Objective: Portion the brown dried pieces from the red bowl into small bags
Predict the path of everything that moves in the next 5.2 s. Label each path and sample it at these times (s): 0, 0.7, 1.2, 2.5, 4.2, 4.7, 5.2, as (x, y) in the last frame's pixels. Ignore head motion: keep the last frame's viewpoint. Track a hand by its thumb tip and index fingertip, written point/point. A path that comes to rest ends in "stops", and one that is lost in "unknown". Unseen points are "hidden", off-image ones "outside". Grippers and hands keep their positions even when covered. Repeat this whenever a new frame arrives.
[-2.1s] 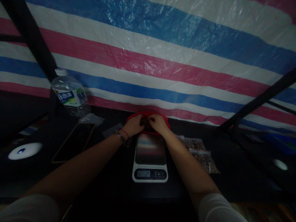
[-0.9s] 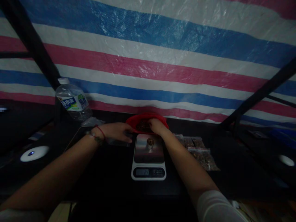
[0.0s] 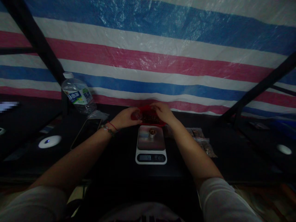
small clear plastic bag: (136, 115) (135, 119) (135, 119) (141, 123) (135, 121) stops
round brown dried piece: (152, 132) (152, 132) (152, 132) (143, 122) hidden hidden hidden
left hand: (142, 122)/(142, 113) (141, 124)/(139, 113) (141, 123)/(139, 113) (145, 127)/(144, 117) (138, 122)/(140, 121) stops
right hand: (156, 109)/(148, 107) (156, 126)/(151, 121) (155, 133)/(151, 124) (145, 125)/(143, 119) (150, 125)/(148, 119) (154, 123)/(151, 122) (149, 124)/(144, 119)

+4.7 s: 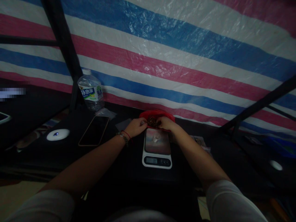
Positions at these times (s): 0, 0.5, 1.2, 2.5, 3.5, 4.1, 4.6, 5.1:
small clear plastic bag: (143, 123) (142, 122) (144, 124) (149, 125) (149, 124) (149, 124) (145, 122) (144, 123)
small tan dried piece: (155, 139) (155, 139) (155, 139) (152, 122) hidden hidden hidden hidden
left hand: (147, 124)/(147, 124) (146, 123)/(147, 123) (147, 128)/(149, 124) (154, 127)/(150, 127) (153, 126)/(149, 127) (153, 126)/(149, 126) (150, 123)/(146, 123) (150, 124)/(146, 124)
right hand: (159, 127)/(156, 125) (154, 127)/(150, 121) (155, 123)/(153, 123) (152, 125)/(148, 124) (152, 123)/(148, 122) (153, 118)/(149, 119) (156, 123)/(152, 121) unknown

